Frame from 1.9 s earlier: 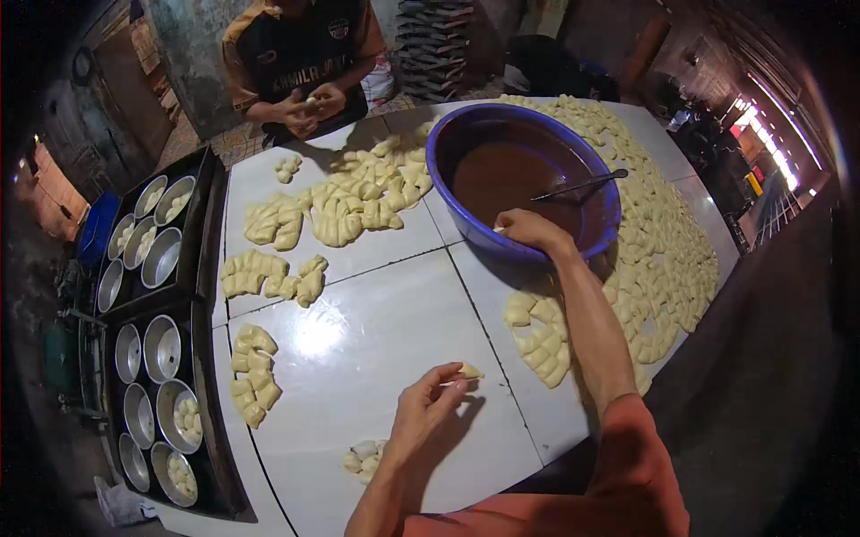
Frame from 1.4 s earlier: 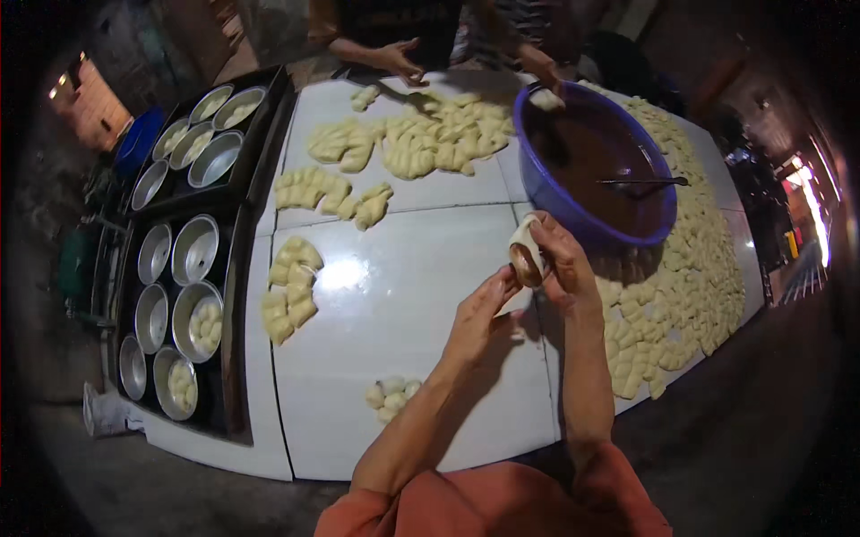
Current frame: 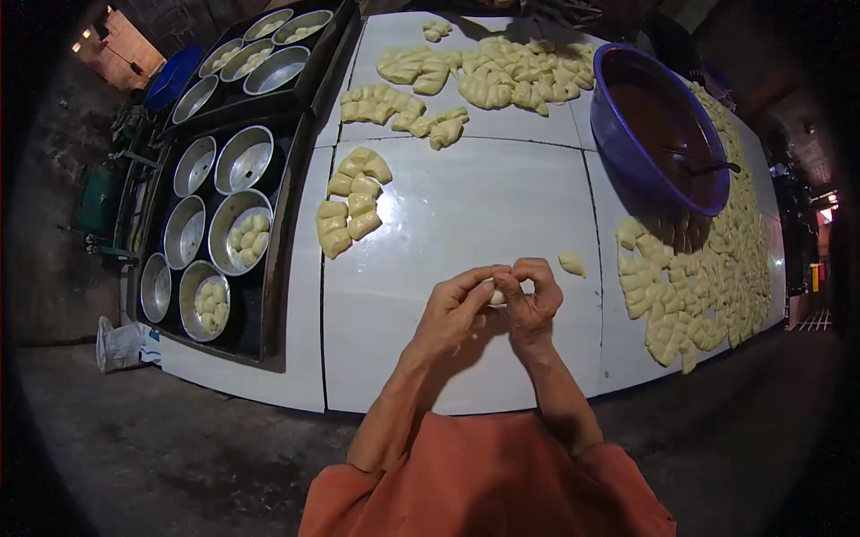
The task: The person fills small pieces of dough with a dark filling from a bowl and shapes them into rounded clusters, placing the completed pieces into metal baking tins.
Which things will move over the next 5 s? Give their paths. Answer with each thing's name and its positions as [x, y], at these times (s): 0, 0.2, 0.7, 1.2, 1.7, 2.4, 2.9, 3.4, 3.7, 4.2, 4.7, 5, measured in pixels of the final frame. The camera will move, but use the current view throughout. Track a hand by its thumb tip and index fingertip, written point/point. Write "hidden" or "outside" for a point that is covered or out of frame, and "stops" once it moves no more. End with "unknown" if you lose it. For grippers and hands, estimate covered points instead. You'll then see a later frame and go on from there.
cluster of filled dough balls: [455, 323] [455, 323] [455, 323] [455, 325] [394, 313] [264, 173] [251, 165] stops
small dough piece: [496, 291] [493, 297] [475, 345] hidden hidden hidden hidden hidden hidden hidden hidden hidden
small clump of cut dough: [336, 228] [336, 228] [336, 228] [336, 228] [336, 228] [336, 228] [336, 228] [336, 228] [336, 228] [336, 228] [348, 225] [367, 299]
small dough piece: hidden hidden hidden hidden hidden hidden hidden hidden hidden hidden [377, 224] [443, 263]
left hand: [495, 284]/[506, 275] [493, 296]/[496, 289] [445, 360]/[422, 312] [458, 353]/[430, 306] [403, 338]/[381, 295] [256, 190]/[257, 180] [224, 211]/[215, 183] [320, 295]/[310, 245] [352, 312]/[336, 271] [361, 270]/[347, 245] [346, 218]/[331, 200] [363, 289]/[358, 268]
right hand: [500, 274]/[512, 272] [494, 285]/[505, 283] [481, 345]/[493, 325] [475, 325]/[481, 290] [415, 307]/[405, 288] [271, 157]/[274, 155] [407, 171]/[410, 152] [457, 345]/[457, 301] [680, 227]/[681, 198] [528, 227]/[535, 213] [372, 217]/[385, 216] [445, 246]/[442, 244]

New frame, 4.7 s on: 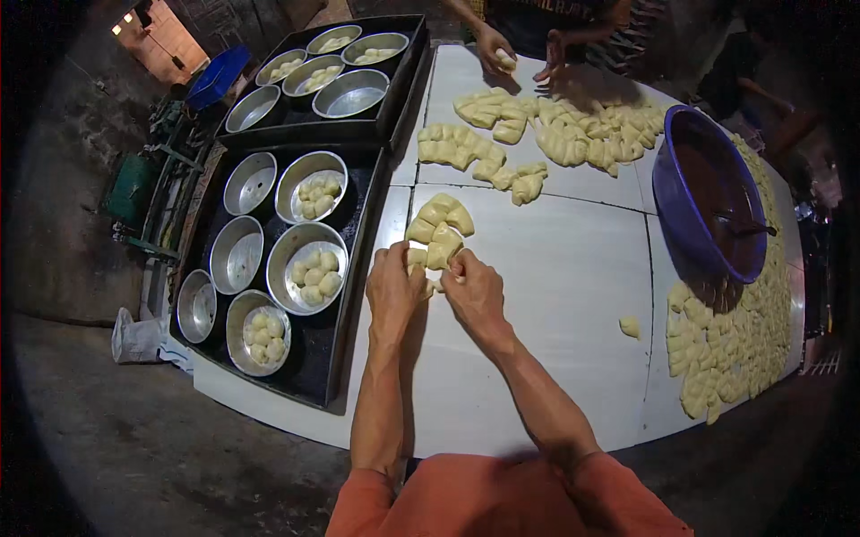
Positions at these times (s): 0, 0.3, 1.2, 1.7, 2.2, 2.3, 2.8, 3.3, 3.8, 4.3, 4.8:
small clump of cut dough: [419, 273] [443, 354] [460, 380] stops
clump of cut dough: [441, 226] [441, 226] [489, 272] [519, 329] [505, 334] stops
small dough piece: [450, 275] [518, 324] [572, 362] [581, 361] [581, 363] [594, 354] [644, 338] [701, 234] [708, 222] [638, 301] [589, 322]
left hand: [419, 266]/[402, 244] [441, 345]/[433, 321] [500, 254]/[490, 247] [544, 359]/[523, 332] [569, 361]/[568, 354] [580, 352]/[577, 336] [656, 359]/[644, 305] [601, 347]/[595, 331] [618, 354]/[613, 338] [623, 304]/[629, 304] [585, 326]/[583, 314]
right hand: [446, 268]/[458, 267] [524, 308]/[518, 304] [574, 351]/[563, 345] [596, 352]/[582, 336] [585, 363]/[586, 352] [595, 359]/[599, 346] [667, 325]/[660, 312] [697, 237]/[694, 232] [704, 211]/[700, 216] [652, 291]/[645, 277] [587, 336]/[594, 320]

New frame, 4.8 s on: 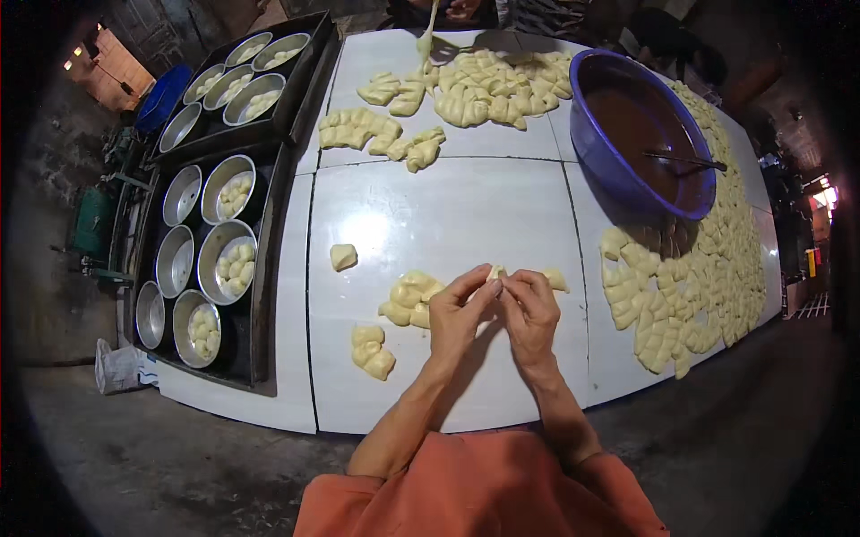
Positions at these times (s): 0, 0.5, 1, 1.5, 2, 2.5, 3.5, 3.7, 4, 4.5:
small dough piece: [496, 277] [492, 290] [490, 319] [492, 355] stops
small dough piece: hidden hidden hidden hidden [513, 303] [537, 298] [623, 180] [627, 173] [645, 158] [539, 264]
left hand: [493, 282]/[493, 270] [491, 290]/[492, 282] [492, 316]/[496, 310] [438, 324]/[430, 299] [432, 312]/[420, 274] [526, 293]/[523, 290] [532, 284]/[527, 267] [532, 286]/[526, 271] [557, 281]/[552, 267] [523, 262]/[527, 260]
right hand: [499, 293]/[503, 274] [492, 317]/[490, 294] [495, 306]/[507, 305] [483, 335]/[492, 321] [514, 299]/[514, 288] [530, 308]/[534, 293] [619, 187]/[617, 181] [622, 180]/[620, 178] [644, 144]/[638, 147] [559, 254]/[555, 239]

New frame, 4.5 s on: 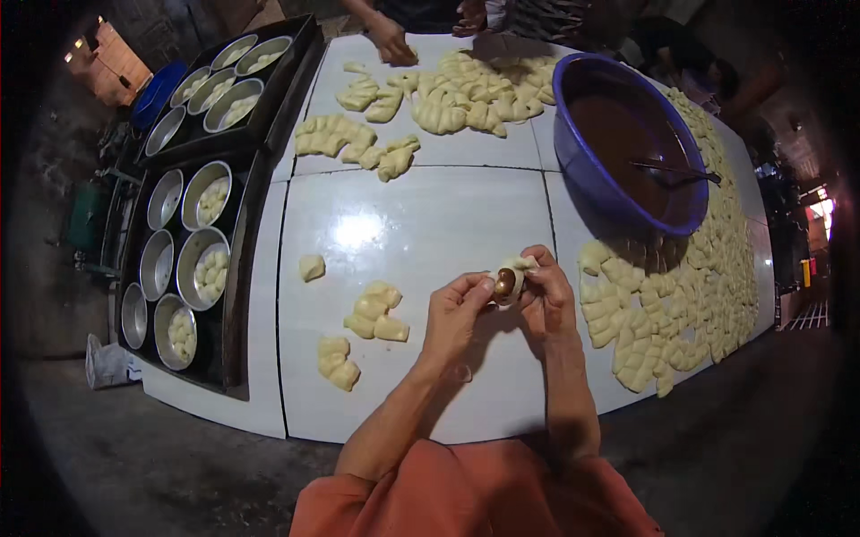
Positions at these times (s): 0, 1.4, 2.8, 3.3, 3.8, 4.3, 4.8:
small dough piece: [509, 281] [461, 324] [463, 351] stops
small dough piece: hidden hidden [448, 330] [516, 318] [643, 182] [635, 176] [506, 285]
left hand: [492, 278]/[499, 275] [467, 323]/[473, 311] [442, 338]/[444, 324] [541, 337]/[519, 268] [496, 312]/[493, 287] [505, 306]/[507, 290] [478, 280]/[489, 280]
right hand: [532, 270]/[528, 254] [468, 311]/[484, 308] [451, 334]/[448, 308] [524, 321]/[525, 298] [640, 175]/[637, 180] [629, 167]/[626, 164] [527, 287]/[527, 264]

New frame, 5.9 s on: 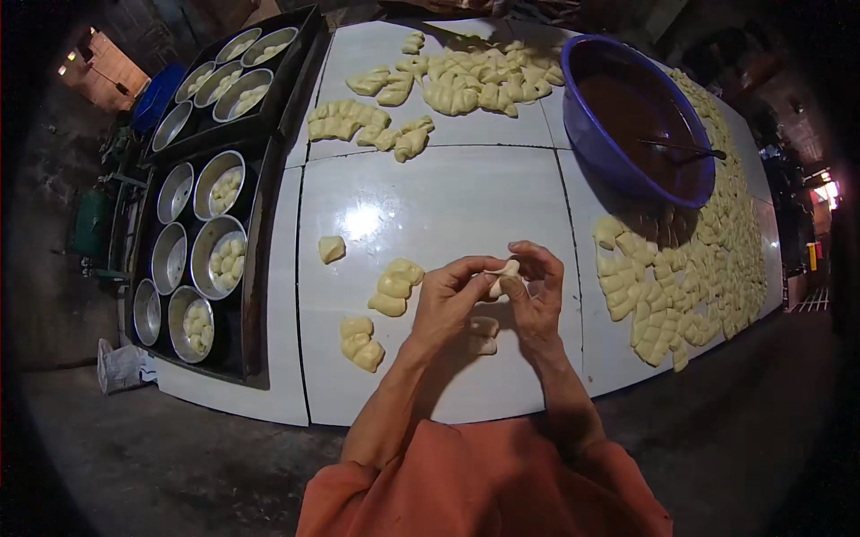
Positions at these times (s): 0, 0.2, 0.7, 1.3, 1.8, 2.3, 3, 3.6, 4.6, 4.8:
small dough piece: [504, 278] [495, 293] [521, 329] [511, 335] [502, 340] stops
small dough piece: hidden hidden hidden hidden [472, 274] [550, 277] [510, 329] [592, 315] [599, 242] [652, 174]
left hand: [489, 277]/[497, 266] [493, 286]/[501, 278] [473, 312]/[475, 295] [400, 285]/[376, 257] [396, 295]/[398, 272] [399, 288]/[388, 258] [503, 315]/[501, 307] [553, 270]/[551, 243] [616, 274]/[598, 229] [584, 268]/[574, 234]
right hand: [500, 278]/[511, 261] [501, 275]/[512, 275] [521, 331]/[522, 329] [428, 274]/[440, 263] [481, 269]/[480, 250] [563, 280]/[567, 267] [507, 328]/[504, 323] [589, 320]/[596, 298] [632, 221]/[624, 208] [665, 164]/[660, 160]

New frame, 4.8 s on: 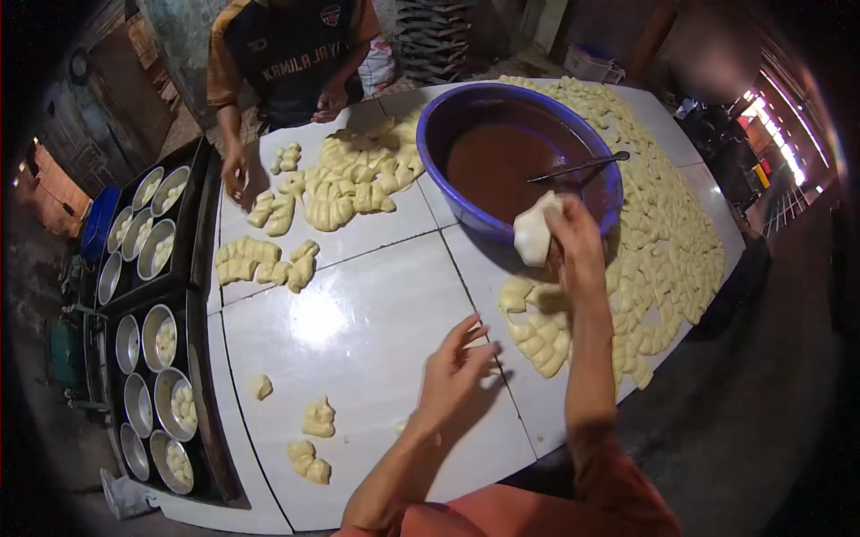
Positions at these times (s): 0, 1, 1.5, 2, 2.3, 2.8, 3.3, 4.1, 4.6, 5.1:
small dough piece: [535, 230] [454, 288] [383, 366] [374, 385] [373, 392] [365, 392] [368, 406] [369, 407] [373, 411] [366, 417]
left hand: [489, 349]/[475, 316] [431, 315]/[453, 305] [377, 373]/[380, 359] [362, 374]/[367, 366] [358, 375]/[364, 373] [371, 405]/[359, 391] [369, 413]/[365, 407] [299, 448]/[310, 443] outside/[295, 529] outside
right hand: [546, 214]/[541, 210] [451, 262]/[449, 263] [389, 382]/[383, 355] [372, 376]/[369, 373] [369, 386]/[371, 381] [367, 383]/[374, 384] [366, 396]/[368, 390] [371, 402]/[370, 392] [366, 408]/[368, 395] [366, 411]/[367, 398]

